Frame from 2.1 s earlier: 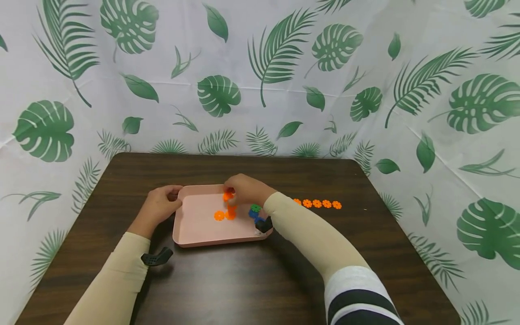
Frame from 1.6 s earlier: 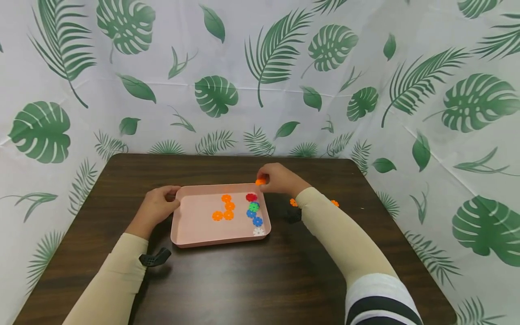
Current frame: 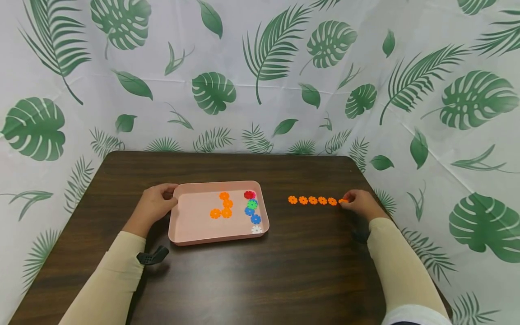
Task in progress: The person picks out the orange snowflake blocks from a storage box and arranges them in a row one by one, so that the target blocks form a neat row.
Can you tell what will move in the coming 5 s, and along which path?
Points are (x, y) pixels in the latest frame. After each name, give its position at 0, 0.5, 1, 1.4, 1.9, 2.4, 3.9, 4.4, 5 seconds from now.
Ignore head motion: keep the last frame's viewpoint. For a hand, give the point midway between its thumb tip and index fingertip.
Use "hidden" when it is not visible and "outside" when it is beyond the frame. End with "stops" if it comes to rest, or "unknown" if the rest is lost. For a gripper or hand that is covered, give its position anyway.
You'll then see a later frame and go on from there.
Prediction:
orange snowflake block: (215, 213) (215, 213) (215, 213) (215, 213) (215, 213) (215, 214) (248, 191) (289, 197) (297, 208)
right hand: (345, 202) (343, 201) (324, 182) (281, 172) (229, 198) (218, 214) (251, 193) (292, 199) (301, 210)

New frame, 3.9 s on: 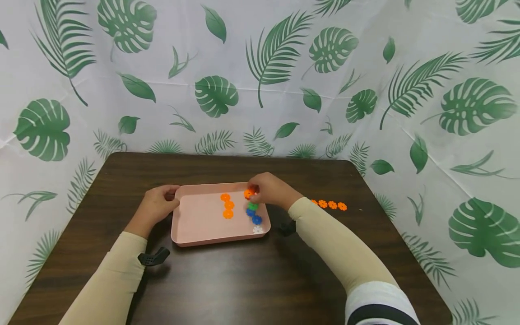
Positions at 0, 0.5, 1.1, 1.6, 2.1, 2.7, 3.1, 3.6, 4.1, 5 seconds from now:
orange snowflake block: (249, 193) (290, 200) (298, 211) stops
orange snowflake block: (225, 198) (225, 198) (225, 198) (225, 198) (225, 198) (225, 198) (225, 198) (224, 197) (225, 200) (249, 189)
right hand: (252, 196) (293, 202) (302, 213) (301, 214) (296, 196) (253, 185) (234, 195) (227, 199) (229, 202) (253, 193)

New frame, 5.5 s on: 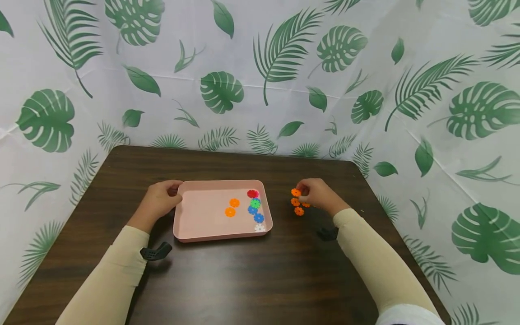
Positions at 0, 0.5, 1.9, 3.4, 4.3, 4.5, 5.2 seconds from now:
orange snowflake block: (296, 192) (316, 207) (307, 213) stops
orange snowflake block: (235, 203) (235, 203) (235, 203) (236, 202) (258, 188) (273, 187) (321, 196)
right hand: (300, 195) (320, 210) (281, 187) (236, 205) (261, 191) (276, 189) (322, 198)

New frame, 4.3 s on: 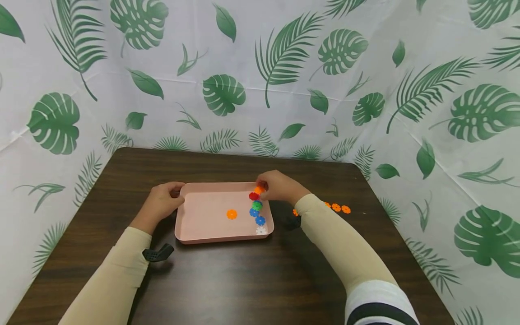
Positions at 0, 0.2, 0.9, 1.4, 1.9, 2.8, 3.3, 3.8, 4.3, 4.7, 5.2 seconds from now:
orange snowflake block: (259, 190) (274, 188) (322, 198) (322, 215) stops
orange snowflake block: (232, 214) (232, 214) (232, 214) (232, 214) (232, 214) (232, 214) (232, 214) (231, 214) (232, 213) (243, 202) (278, 198)
right hand: (262, 193) (278, 191) (323, 200) (325, 216) (325, 214) (280, 186) (245, 200) (233, 215) (234, 216) (245, 205) (280, 200)

